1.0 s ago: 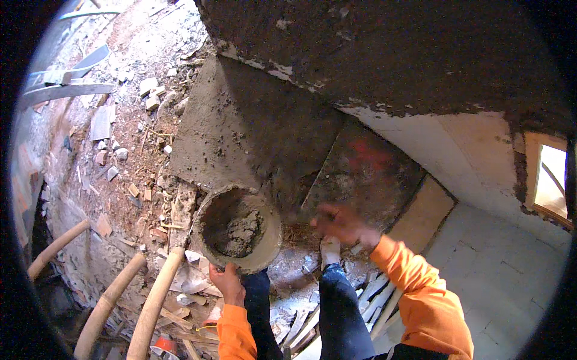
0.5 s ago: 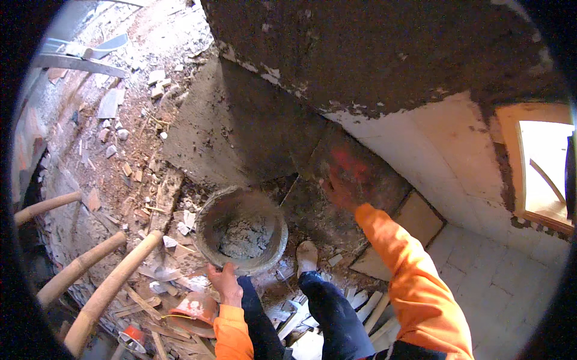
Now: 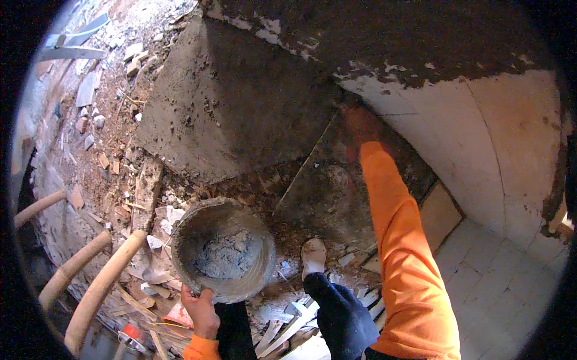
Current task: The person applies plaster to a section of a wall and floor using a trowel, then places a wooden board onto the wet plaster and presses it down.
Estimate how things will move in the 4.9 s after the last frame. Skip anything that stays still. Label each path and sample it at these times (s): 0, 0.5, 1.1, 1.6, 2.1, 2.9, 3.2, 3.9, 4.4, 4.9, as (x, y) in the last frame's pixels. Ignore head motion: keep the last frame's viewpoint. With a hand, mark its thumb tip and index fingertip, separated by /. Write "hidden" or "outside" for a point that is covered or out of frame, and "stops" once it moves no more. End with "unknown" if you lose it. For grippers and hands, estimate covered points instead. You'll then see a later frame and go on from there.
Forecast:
gray mortar bucket: (223, 250) (244, 254) (228, 317) (226, 294) (216, 308) (216, 308) (222, 302) stops
metal trowel: (345, 102) (312, 190) (260, 311) (227, 299) (231, 304) (230, 303) (227, 308) (225, 305) (240, 298) (239, 289)
left hand: (210, 291)/(197, 276) (234, 288)/(221, 278) (241, 331)/(232, 328) (239, 311)/(233, 308) (193, 322)/(197, 320) (220, 323)/(213, 321) (225, 309)/(227, 308) (225, 311)/(226, 306) stops
right hand: (343, 108)/(351, 106) (376, 200)/(378, 174) (287, 327)/(277, 314) (254, 318)/(256, 311) (238, 308)/(238, 300) (234, 307)/(230, 297) (253, 320)/(252, 312) (241, 319)/(241, 312) (264, 309)/(264, 303) (261, 304)/(262, 297)

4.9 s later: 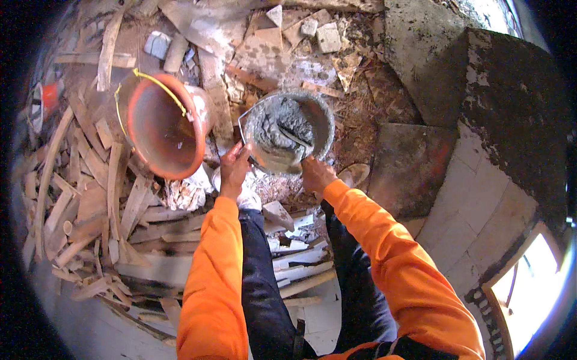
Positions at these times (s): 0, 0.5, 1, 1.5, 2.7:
metal trowel: (295, 141) (278, 143) (275, 158) (294, 127) (299, 116)
right hand: (308, 175)/(310, 170) (306, 180)/(306, 169) (285, 175)/(287, 173) (311, 158)/(314, 152) (308, 146)/(313, 142)

